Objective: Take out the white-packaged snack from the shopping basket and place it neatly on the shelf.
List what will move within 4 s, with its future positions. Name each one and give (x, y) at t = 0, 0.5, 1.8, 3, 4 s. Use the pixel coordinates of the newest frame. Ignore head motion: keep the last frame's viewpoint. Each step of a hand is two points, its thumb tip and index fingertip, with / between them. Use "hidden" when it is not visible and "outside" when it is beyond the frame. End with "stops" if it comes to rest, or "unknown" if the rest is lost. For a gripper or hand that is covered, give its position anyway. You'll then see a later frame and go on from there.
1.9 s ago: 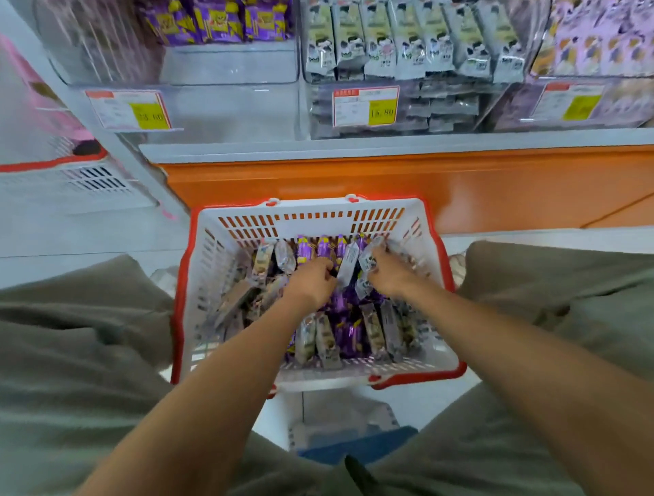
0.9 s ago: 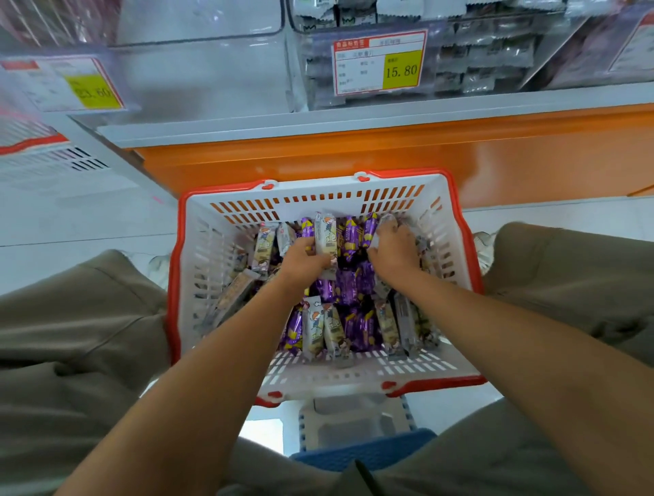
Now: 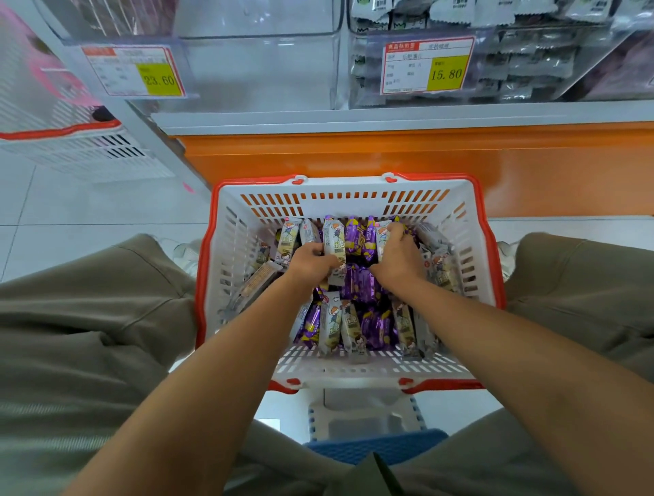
bunch of white snack packets: (358, 243) (351, 239) outside outside outside
left hand: (338, 264)/(335, 262) (350, 250)/(348, 249) outside outside (279, 261)/(275, 248)
right hand: (371, 266)/(392, 229) (363, 249)/(364, 224) (512, 20)/outside outside (337, 269)/(341, 254)

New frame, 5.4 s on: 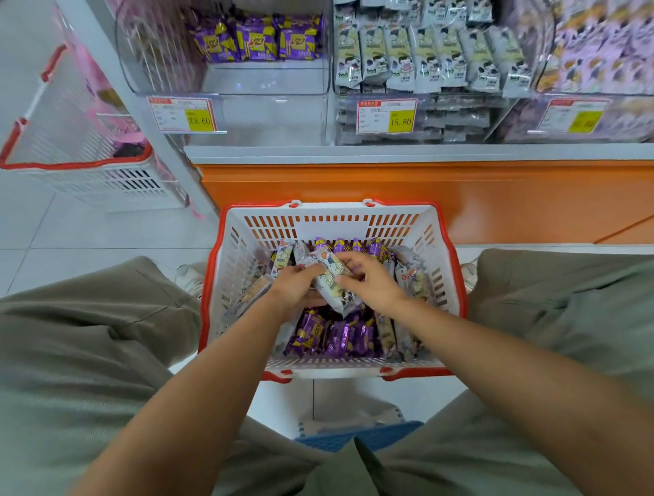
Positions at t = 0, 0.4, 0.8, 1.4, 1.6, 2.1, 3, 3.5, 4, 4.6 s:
bunch of white snack packets: (331, 279) (328, 264) (341, 186) (455, 9) outside outside stops
bunch of white snack packets: hidden hidden hidden hidden hidden hidden (412, 264) (403, 272) (397, 277) (404, 271)
left hand: (327, 267)/(328, 274) (327, 243)/(314, 253) (334, 162)/(328, 179) (382, 13)/outside (378, 21)/outside (391, 5)/outside (357, 31)/(358, 20) (311, 264)/(308, 252) (387, 298)/(379, 292) (398, 289)/(383, 290)
right hand: (334, 276)/(334, 254) (329, 270)/(335, 233) (344, 214)/(353, 162) (458, 25)/outside outside outside (413, 4)/(404, 4) (383, 276)/(390, 253) (428, 298)/(414, 262) (418, 301)/(405, 267)

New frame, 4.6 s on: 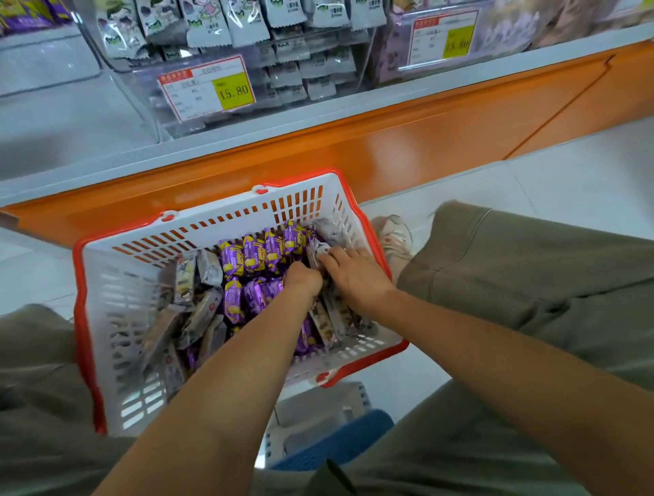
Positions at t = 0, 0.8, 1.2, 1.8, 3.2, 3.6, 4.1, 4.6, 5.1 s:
bunch of white snack packets: (320, 258) (278, 254) (259, 259) (246, 263) (245, 257) (236, 202) outside outside outside
left hand: (323, 272)/(310, 276) (284, 260)/(285, 267) (264, 268)/(258, 265) (261, 267)/(257, 262) (266, 247)/(256, 254) (273, 192)/(265, 195) outside outside outside
right hand: (345, 282)/(323, 249) (303, 273)/(285, 234) (285, 275)/(278, 225) (274, 276)/(263, 231) (263, 251)/(259, 233) (252, 232)/(246, 158) outside outside outside

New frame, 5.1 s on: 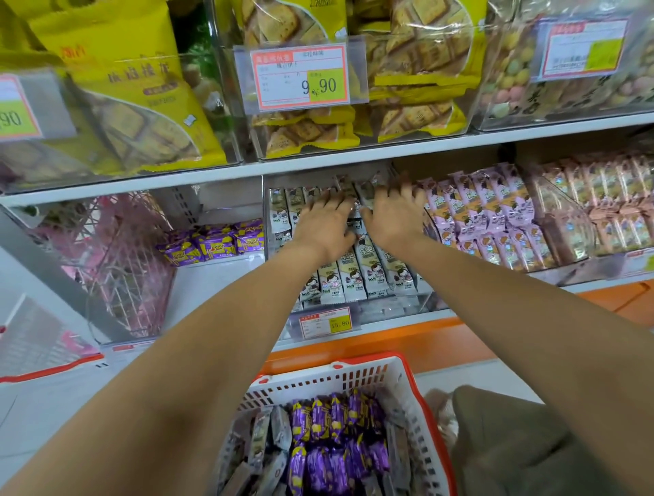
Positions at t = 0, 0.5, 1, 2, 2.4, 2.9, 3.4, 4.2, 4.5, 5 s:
bunch of white snack packets: hidden hidden hidden hidden (281, 480) (293, 463) (296, 464) (318, 451) (313, 448) (316, 423)
left hand: (352, 227)/(351, 194) (356, 232)/(354, 196) (347, 241)/(348, 217) (285, 488)/(264, 459) outside/(264, 475) (301, 488)/(282, 462) (292, 471)/(288, 469) (325, 459)/(307, 454) (321, 456)/(304, 458) (322, 425)/(311, 422)
right hand: (364, 203)/(380, 190) (378, 210)/(390, 191) (387, 219)/(383, 196) (355, 475)/(363, 438) outside/(373, 471) outside/(365, 458) outside/(365, 457) (329, 463)/(332, 434) (327, 462)/(323, 418) (315, 478)/(318, 419)

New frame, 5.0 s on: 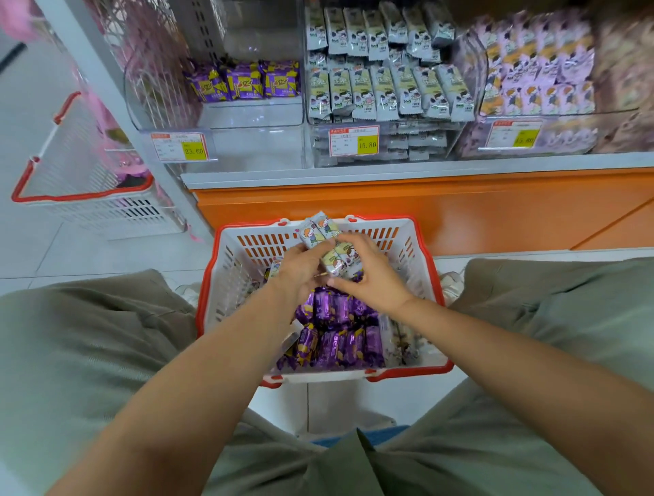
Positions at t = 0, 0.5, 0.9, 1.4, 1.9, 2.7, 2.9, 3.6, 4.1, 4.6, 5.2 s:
bunch of white snack packets: (331, 243) (373, 134) (388, 64) (332, 69) (333, 75) stops
bunch of white snack packets: hidden hidden hidden (280, 271) (280, 271) (280, 271) (275, 267) (285, 264) (305, 264) (309, 241) (361, 142)
left hand: (337, 241)/(326, 245) (359, 128)/(355, 145) (333, 120)/(312, 60) (318, 134)/(304, 64) (296, 150)/(296, 106) (249, 309)/(251, 290) (262, 294)/(251, 293) (271, 271)/(267, 276) (295, 255)/(301, 257) (311, 235)/(309, 237) (365, 130)/(356, 148)
right hand: (327, 277)/(334, 236) (373, 169)/(387, 120) (389, 79)/(409, 41) (316, 78)/(341, 57) (338, 105)/(341, 65) (300, 285)/(295, 262) (287, 290)/(276, 271) (306, 261)/(307, 245) (314, 267)/(313, 253) (320, 249)/(319, 228) (362, 172)/(382, 122)

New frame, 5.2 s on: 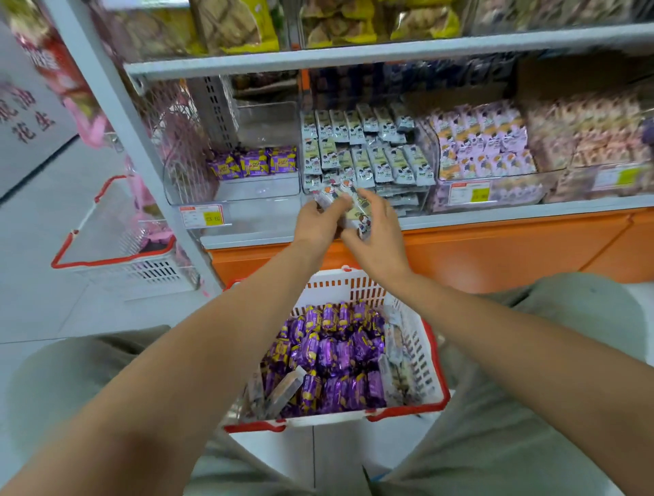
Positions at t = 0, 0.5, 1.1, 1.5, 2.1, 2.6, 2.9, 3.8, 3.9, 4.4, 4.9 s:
bunch of white snack packets: (344, 205) (362, 141) (352, 150) (358, 151) stops
bunch of white snack packets: (285, 391) (285, 391) (285, 391) (285, 391) (285, 391) (289, 376) (295, 340) (311, 329) (310, 326) (300, 309) (305, 305)
left hand: (346, 196)/(341, 210) (321, 171)/(318, 143) (322, 173)/(324, 146) (301, 187)/(306, 165) (291, 365)/(282, 361) (296, 359)/(281, 372) (284, 329)/(285, 337) (286, 355)/(272, 367) (284, 348)/(278, 355) (289, 294)/(290, 310) (302, 304)/(303, 308)
right hand: (346, 228)/(359, 190) (362, 143)/(379, 125) (338, 157)/(356, 134) (339, 168)/(329, 148) (319, 338)/(315, 326) (309, 350)/(308, 344) (289, 342)/(290, 334) (304, 329)/(312, 321) (305, 325)/(313, 314) (312, 311)/(317, 297) (314, 309)/(319, 285)

